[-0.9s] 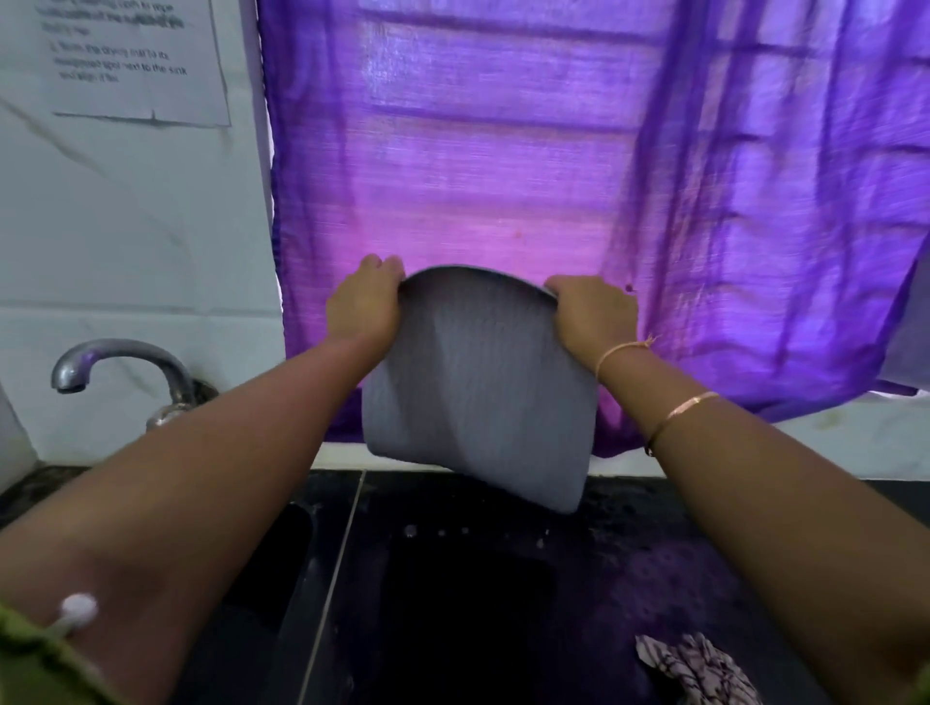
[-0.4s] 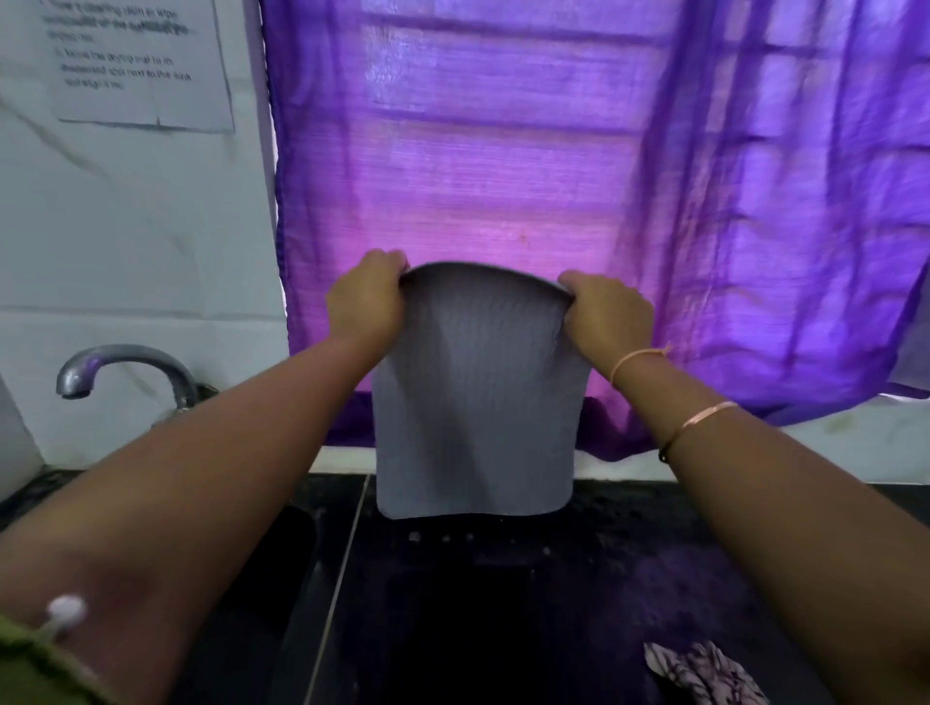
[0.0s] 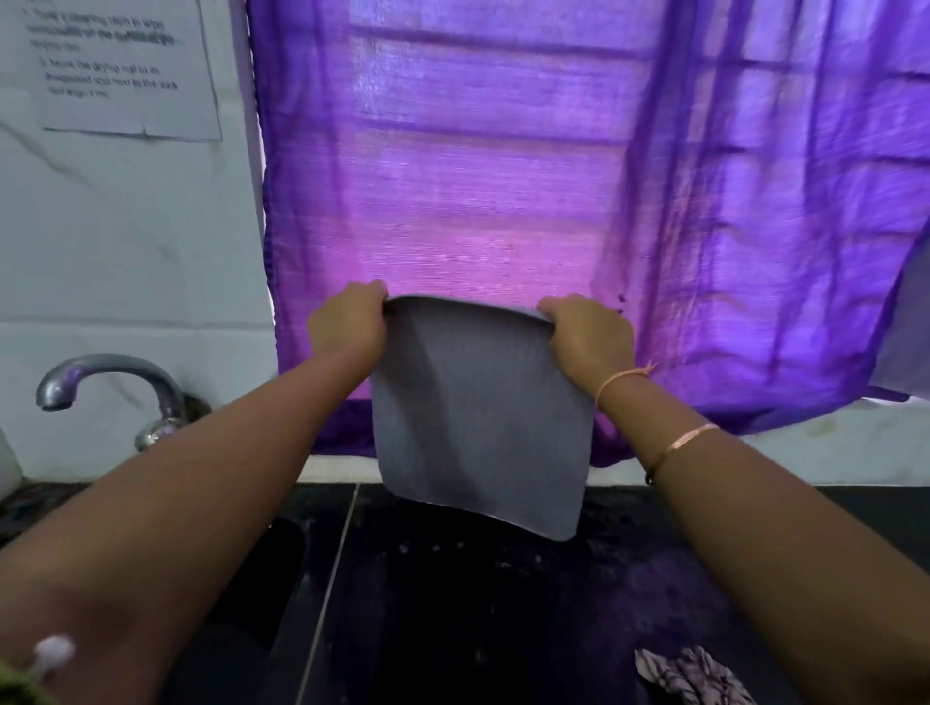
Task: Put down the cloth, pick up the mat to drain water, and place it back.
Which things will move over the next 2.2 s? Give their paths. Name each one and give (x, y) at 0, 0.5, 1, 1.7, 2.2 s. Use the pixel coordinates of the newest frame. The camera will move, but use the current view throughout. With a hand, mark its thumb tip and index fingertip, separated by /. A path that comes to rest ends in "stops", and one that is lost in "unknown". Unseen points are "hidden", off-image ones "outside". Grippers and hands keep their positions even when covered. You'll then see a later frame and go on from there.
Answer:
gray silicone drying mat: (480, 411) (463, 425) (453, 504) (453, 689) outside
left hand: (371, 306)/(377, 306) (356, 298)/(371, 295) (358, 470)/(371, 458) outside outside
right hand: (564, 325)/(545, 318) (557, 316)/(537, 313) (558, 508)/(537, 480) outside outside

